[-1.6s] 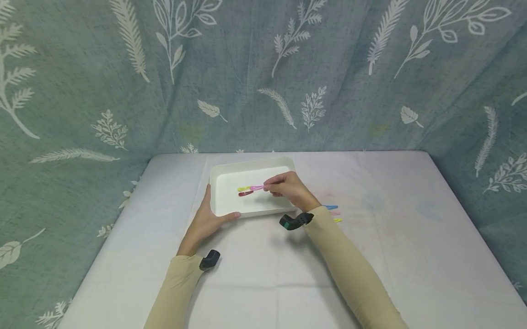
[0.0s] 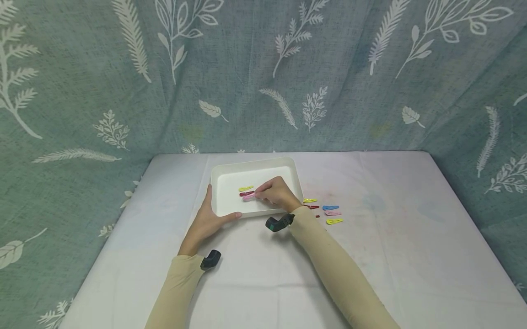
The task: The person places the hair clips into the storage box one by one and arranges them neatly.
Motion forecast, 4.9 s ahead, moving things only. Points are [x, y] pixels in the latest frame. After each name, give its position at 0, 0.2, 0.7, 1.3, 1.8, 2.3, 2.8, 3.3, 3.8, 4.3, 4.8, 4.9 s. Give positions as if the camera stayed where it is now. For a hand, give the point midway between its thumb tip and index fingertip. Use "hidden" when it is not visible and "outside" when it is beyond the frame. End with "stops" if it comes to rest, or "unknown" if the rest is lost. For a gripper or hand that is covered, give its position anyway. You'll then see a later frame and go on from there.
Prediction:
right hand: [246, 194] [246, 195] [245, 195] [245, 196] [245, 196] [247, 193] [262, 176] [308, 174] [323, 195] [327, 203] stops

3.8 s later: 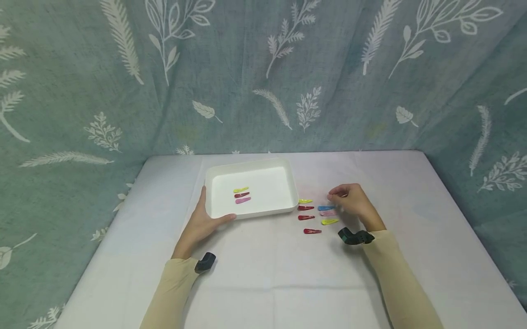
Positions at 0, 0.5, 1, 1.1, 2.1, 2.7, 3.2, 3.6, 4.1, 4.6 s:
blue hair clip: [325, 208] [325, 208] [325, 208] [325, 208] [326, 207] [326, 205] [328, 204] [328, 198] [314, 191] [297, 188]
right hand: [318, 195] [322, 203] [321, 205] [321, 206] [322, 207] [322, 204] [324, 200] [323, 196] [312, 190] [295, 187]

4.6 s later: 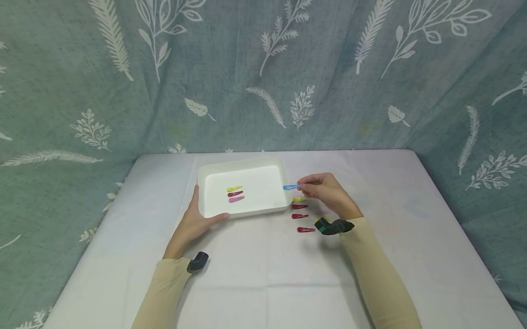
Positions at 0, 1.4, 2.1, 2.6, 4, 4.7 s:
blue hair clip: [291, 187] [251, 191] [244, 196] [240, 199] [239, 204] [238, 204]
right hand: [289, 186] [250, 189] [242, 195] [237, 198] [236, 202] [236, 202]

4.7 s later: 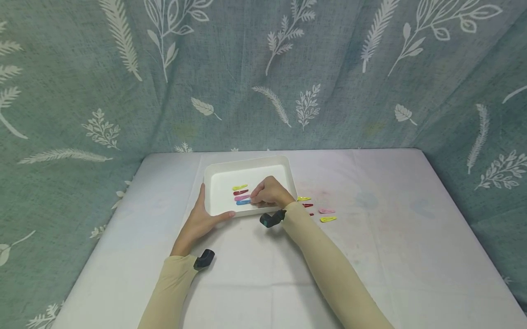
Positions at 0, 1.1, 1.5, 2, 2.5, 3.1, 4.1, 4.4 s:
right hand: [242, 201] [241, 201] [241, 200] [241, 201] [244, 191] [267, 170] [311, 178] [310, 183]

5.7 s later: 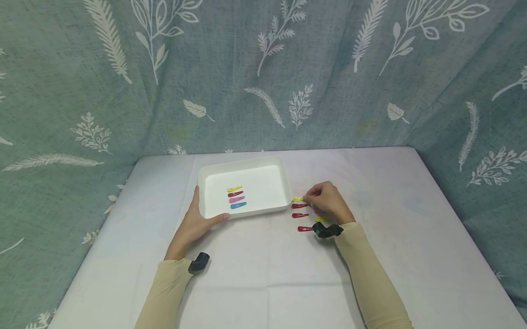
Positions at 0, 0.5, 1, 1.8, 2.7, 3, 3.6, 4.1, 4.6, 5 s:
yellow hair clip: [299, 199] [298, 199] [299, 200] [304, 198] [303, 192] [298, 184] [281, 174] [272, 169] [264, 168] [258, 173]
right hand: [295, 199] [294, 200] [295, 201] [299, 195] [299, 187] [294, 180] [279, 172] [269, 167] [261, 166] [255, 170]

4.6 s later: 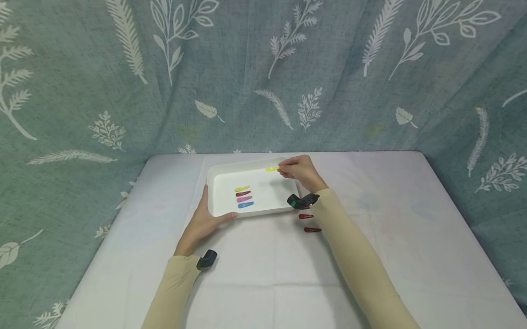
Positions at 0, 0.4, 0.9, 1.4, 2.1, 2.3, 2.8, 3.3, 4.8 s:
yellow hair clip: [273, 169] [267, 173] [262, 176] [260, 180] stops
right hand: [269, 167] [263, 171] [258, 173] [255, 176] [255, 178] [255, 178] [254, 177] [255, 171] [307, 186]

